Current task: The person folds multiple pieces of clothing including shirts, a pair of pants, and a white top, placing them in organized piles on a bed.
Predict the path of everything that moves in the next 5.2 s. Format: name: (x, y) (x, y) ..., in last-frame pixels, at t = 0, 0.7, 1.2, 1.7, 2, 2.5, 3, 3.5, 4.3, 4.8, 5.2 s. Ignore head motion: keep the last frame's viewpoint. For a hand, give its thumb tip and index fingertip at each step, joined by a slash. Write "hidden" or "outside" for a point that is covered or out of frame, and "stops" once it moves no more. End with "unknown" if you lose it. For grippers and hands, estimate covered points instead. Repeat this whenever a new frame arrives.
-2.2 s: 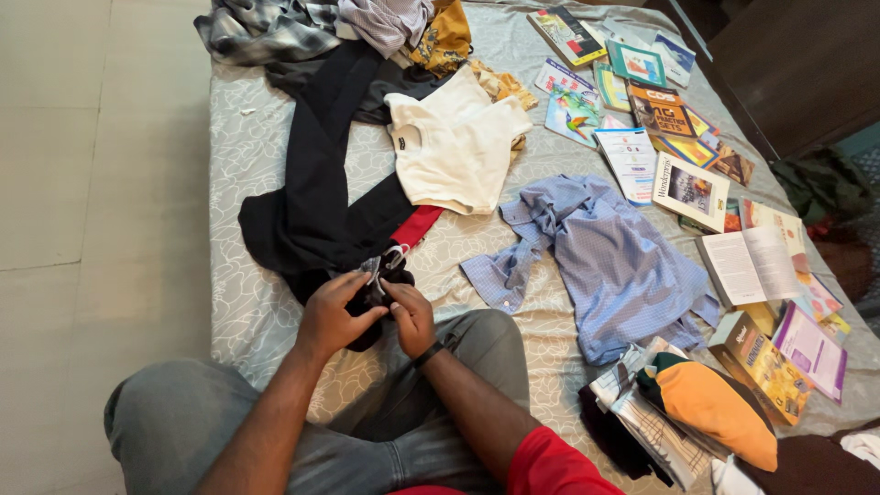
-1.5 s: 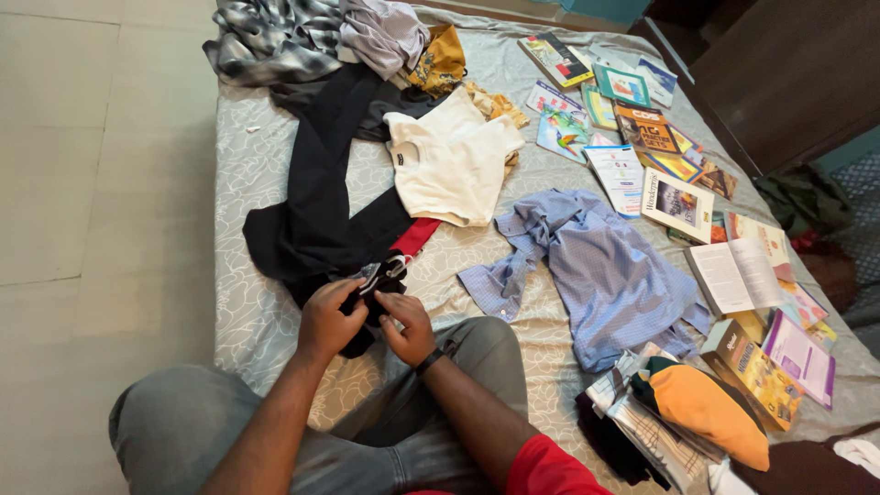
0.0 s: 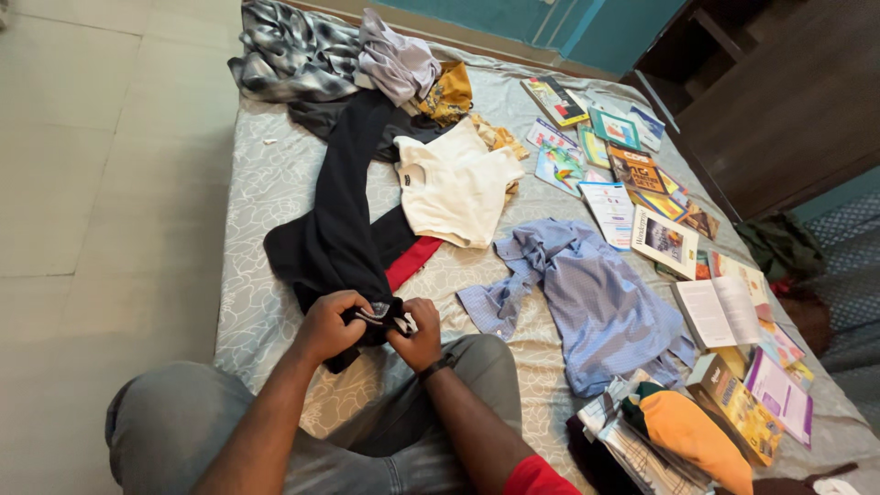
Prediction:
black track pants with red stripe: (338, 250) (360, 244) (390, 198) (360, 249) (367, 272) (342, 292) (307, 281) (310, 274) (332, 269) (349, 294) (352, 305)
left hand: (358, 319)/(364, 310) (348, 296)/(356, 284) (341, 159)/(349, 118) (305, 233)/(306, 201) (378, 277)/(347, 203) (334, 259)/(330, 231) (258, 217)/(242, 193) (242, 235)/(227, 222) (270, 255)/(257, 239) (299, 273)/(279, 240) (368, 311)/(359, 266)
right hand: (393, 330)/(402, 311) (406, 317)/(420, 301) (444, 182)/(461, 156) (391, 214)/(398, 200) (370, 235)/(373, 225) (357, 311)/(347, 271) (347, 323)/(357, 306) (351, 297)/(347, 279) (388, 239)/(388, 215) (396, 281)/(401, 258) (381, 302)/(375, 274)

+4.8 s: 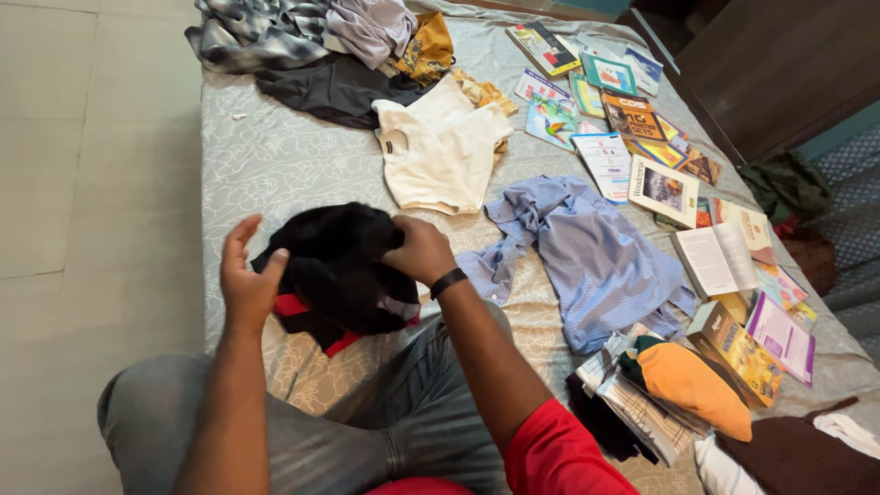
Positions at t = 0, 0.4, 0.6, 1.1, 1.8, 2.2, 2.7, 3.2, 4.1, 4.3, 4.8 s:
black track pants with red stripe: (337, 272) (340, 283) (340, 291) (330, 286) (331, 275) (369, 259) (343, 271) (345, 294) (349, 314) (352, 320) (340, 294)
left hand: (283, 253)/(258, 219) (357, 289)/(344, 242) (357, 300)/(352, 255) (351, 312)/(345, 299) (378, 308)/(378, 295) (343, 290)/(333, 267) (337, 269)/(340, 259) (316, 262)/(307, 230) (326, 263)/(313, 239) (353, 273)/(350, 245) (309, 259)/(291, 237)
right hand: (385, 257)/(390, 232) (371, 279)/(363, 250) (385, 280)/(377, 259) (373, 314)/(357, 280) (390, 293)/(400, 284) (416, 237)/(428, 230) (390, 265)/(403, 259) (384, 329)/(379, 303) (376, 230)/(361, 194) (371, 226)/(367, 195) (415, 167)/(421, 147)

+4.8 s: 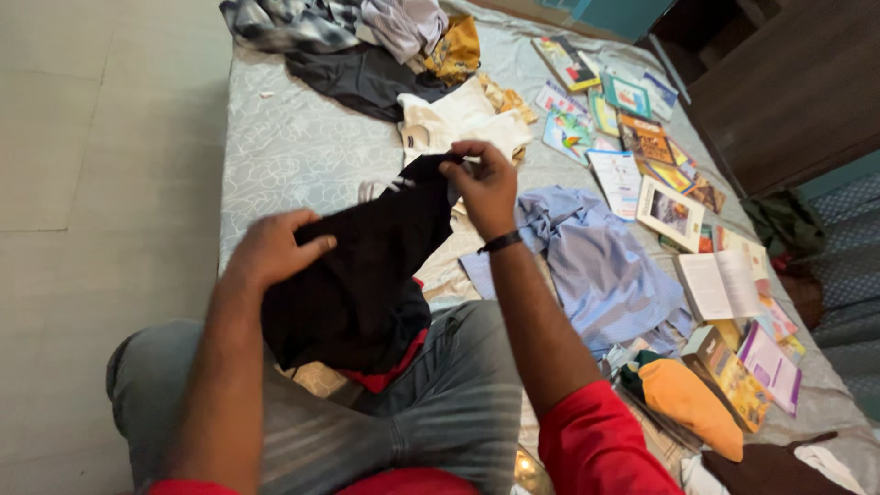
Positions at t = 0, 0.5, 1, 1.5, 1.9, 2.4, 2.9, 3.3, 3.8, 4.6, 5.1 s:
black track pants with red stripe: (357, 282) (358, 264) (375, 288) (353, 258) (359, 280) (358, 289) (364, 223) (334, 193) (310, 191) (303, 192) (333, 202)
left hand: (332, 244)/(315, 220) (341, 173)/(323, 153) (309, 258)/(329, 238) (287, 130)/(260, 124) (326, 159)/(301, 133) (349, 190)/(364, 149) (273, 90)/(258, 65) (255, 58)/(232, 28) (222, 81)/(221, 78) (234, 94)/(227, 80) (285, 177)/(273, 165)
right hand: (445, 167)/(454, 149) (475, 153)/(472, 149) (480, 163)/(475, 156) (501, 203)/(494, 205) (406, 210)/(398, 134) (384, 245)/(375, 220) (476, 147)/(467, 126) (453, 95)/(453, 68) (396, 79)/(396, 64) (384, 115)/(380, 94) (398, 181)/(396, 163)

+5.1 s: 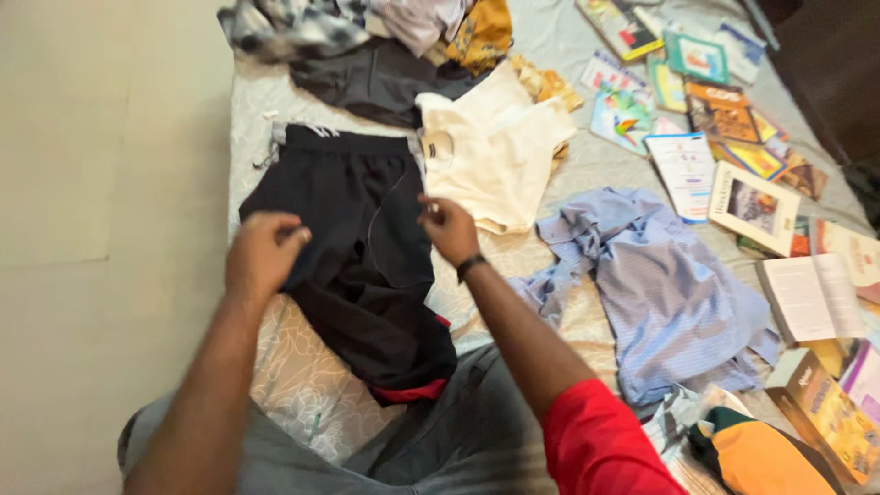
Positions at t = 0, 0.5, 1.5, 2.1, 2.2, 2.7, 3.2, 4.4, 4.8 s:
black track pants with red stripe: (357, 254) (367, 255) (370, 255) (369, 256) (368, 255) (367, 266) (370, 271) (374, 284) (373, 280)
left hand: (306, 235)/(294, 223) (364, 325)/(351, 310) (390, 340)/(358, 324) (388, 351)/(367, 317) (377, 346)/(364, 316) (334, 336)/(327, 316) (321, 336)/(314, 296) (372, 374)/(366, 356) (385, 396)/(379, 377)
right hand: (426, 218)/(423, 199) (432, 307)/(432, 289) (431, 302)/(432, 287) (413, 331)/(431, 293) (414, 335)/(432, 293) (432, 316)/(436, 308) (472, 292)/(473, 292) (420, 338)/(417, 337) (405, 403)/(393, 367)

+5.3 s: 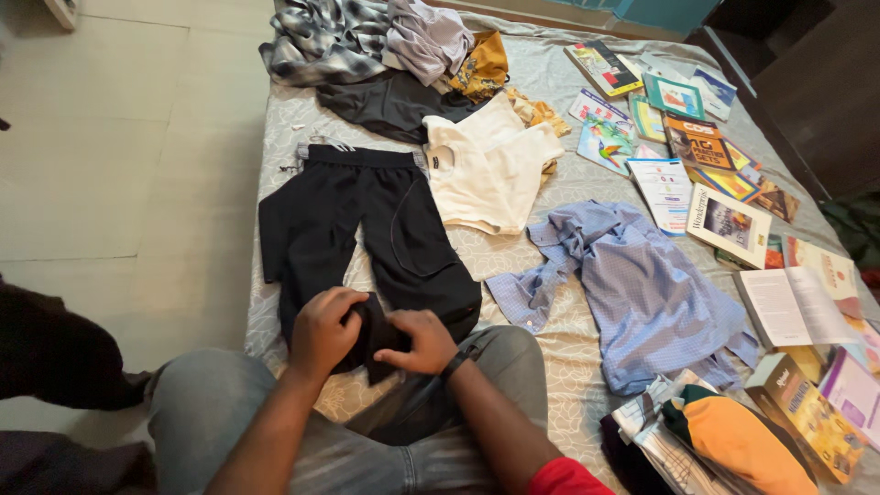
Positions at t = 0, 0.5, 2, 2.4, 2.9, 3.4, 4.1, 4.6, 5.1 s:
left hand: (353, 311)/(363, 297) (375, 327)/(375, 303) (423, 356)/(432, 338) (423, 351)/(428, 341) (389, 340)/(394, 328) (394, 339)/(395, 325) (388, 356)/(378, 321) (370, 305)/(371, 292) (388, 323)/(387, 313)
right hand: (384, 353)/(389, 332) (406, 345)/(400, 341) (452, 338)/(444, 319) (449, 384)/(444, 319) (508, 342)/(507, 332) (532, 307)/(533, 297) (546, 267)/(545, 261) (516, 266)/(519, 257) (412, 322)/(403, 308)

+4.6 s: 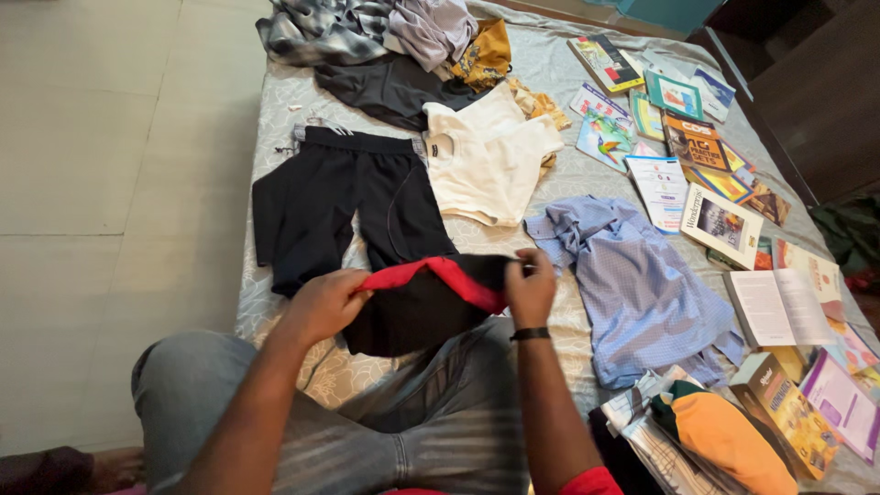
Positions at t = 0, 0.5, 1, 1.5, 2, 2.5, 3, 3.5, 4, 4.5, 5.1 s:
black track pants with red stripe: (369, 247) (371, 247) (370, 247) (368, 246) (370, 242) (373, 244) (373, 240) (372, 241) (371, 235) (396, 235) (407, 238)
left hand: (368, 294)/(370, 282) (386, 314)/(386, 303) (355, 289)/(358, 282) (330, 282)/(332, 272) (326, 267)/(330, 258) (313, 269)/(302, 263) (283, 227)/(304, 228) (294, 195)/(296, 207) (307, 194)/(288, 195) (368, 136)/(360, 124) (429, 164)/(422, 143)
right hand: (516, 261)/(520, 252) (410, 313)/(402, 299) (445, 305)/(445, 300) (456, 299)/(455, 297) (459, 292)/(459, 292) (464, 289)/(463, 291) (463, 290)/(462, 292) (436, 285)/(445, 290) (443, 280)/(449, 288) (451, 280)/(455, 290) (459, 279)/(463, 290)

